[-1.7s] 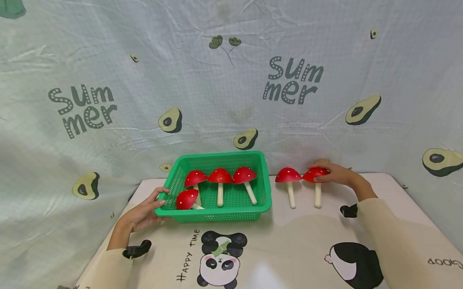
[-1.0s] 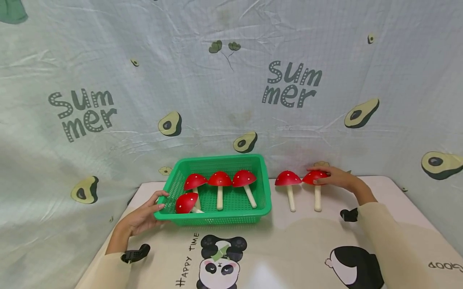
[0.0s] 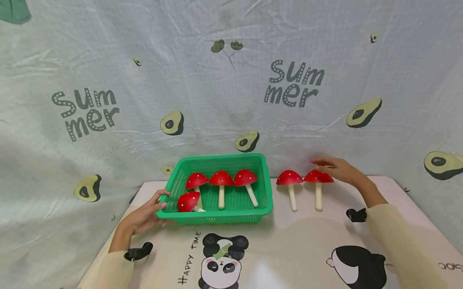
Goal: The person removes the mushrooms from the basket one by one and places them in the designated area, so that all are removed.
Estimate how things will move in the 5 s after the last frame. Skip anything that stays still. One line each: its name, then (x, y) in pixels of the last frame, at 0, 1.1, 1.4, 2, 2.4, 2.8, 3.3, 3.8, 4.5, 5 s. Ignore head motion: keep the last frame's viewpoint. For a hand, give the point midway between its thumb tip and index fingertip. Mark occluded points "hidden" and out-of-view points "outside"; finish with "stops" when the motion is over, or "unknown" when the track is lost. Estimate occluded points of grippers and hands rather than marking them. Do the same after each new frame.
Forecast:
right hand: (311, 167) (279, 180) (273, 183) (261, 185) (253, 186) (245, 189) (234, 190) (223, 188) (207, 184) (195, 186)

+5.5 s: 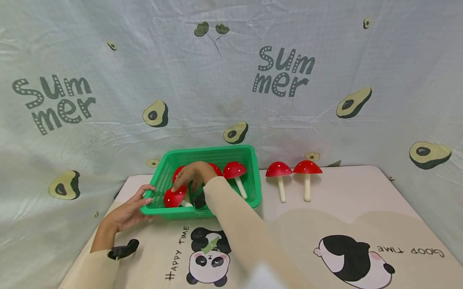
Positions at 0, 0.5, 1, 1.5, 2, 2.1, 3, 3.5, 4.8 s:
red-capped toy mushroom: (176, 198) (175, 199) (176, 200) (176, 198) (177, 199) (177, 199) (176, 199) (190, 181) (236, 164)
right hand: (170, 189) (166, 195) (168, 198) (166, 199) (166, 202) (166, 205) (168, 204) (179, 182) (228, 160)

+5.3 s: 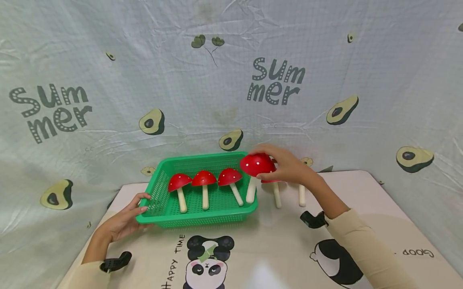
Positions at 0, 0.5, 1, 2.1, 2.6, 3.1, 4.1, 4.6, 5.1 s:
red-capped toy mushroom: (256, 171) (290, 173) (314, 177) (327, 180) (329, 180) (329, 174) (331, 179) stops
right hand: (251, 166) (285, 168) (310, 173) (320, 177) (323, 178) (326, 173) stops

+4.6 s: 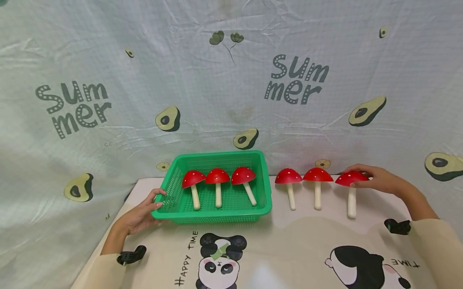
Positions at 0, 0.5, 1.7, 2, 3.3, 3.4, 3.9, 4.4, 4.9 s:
right hand: (344, 179) (345, 180) (340, 178) (340, 176) (332, 171) (329, 171) (307, 176) (297, 178) (284, 180)

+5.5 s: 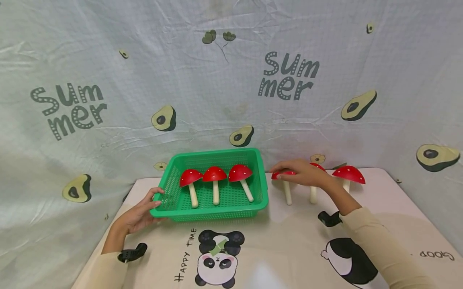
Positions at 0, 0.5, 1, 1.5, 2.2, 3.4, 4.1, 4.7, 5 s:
red-capped toy mushroom: (242, 178) (242, 178) (242, 178) (242, 178) (242, 178) (242, 179) (242, 174) (248, 155) (249, 159)
right hand: (271, 176) (264, 173) (251, 166) (241, 166) (227, 163) (229, 177) (230, 171) (240, 150) (241, 152)

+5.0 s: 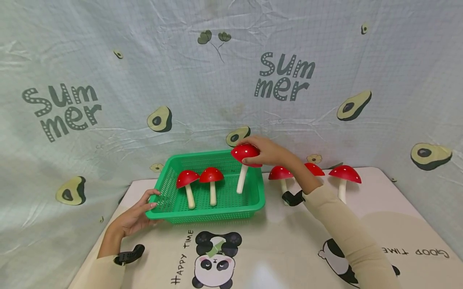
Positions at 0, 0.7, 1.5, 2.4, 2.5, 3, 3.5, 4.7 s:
red-capped toy mushroom: (245, 160) (256, 169) (272, 182) (283, 189) (283, 190) (287, 193) (289, 200) (293, 208)
right hand: (237, 153) (248, 163) (265, 177) (274, 185) (275, 185) (278, 188) (281, 195) (284, 204)

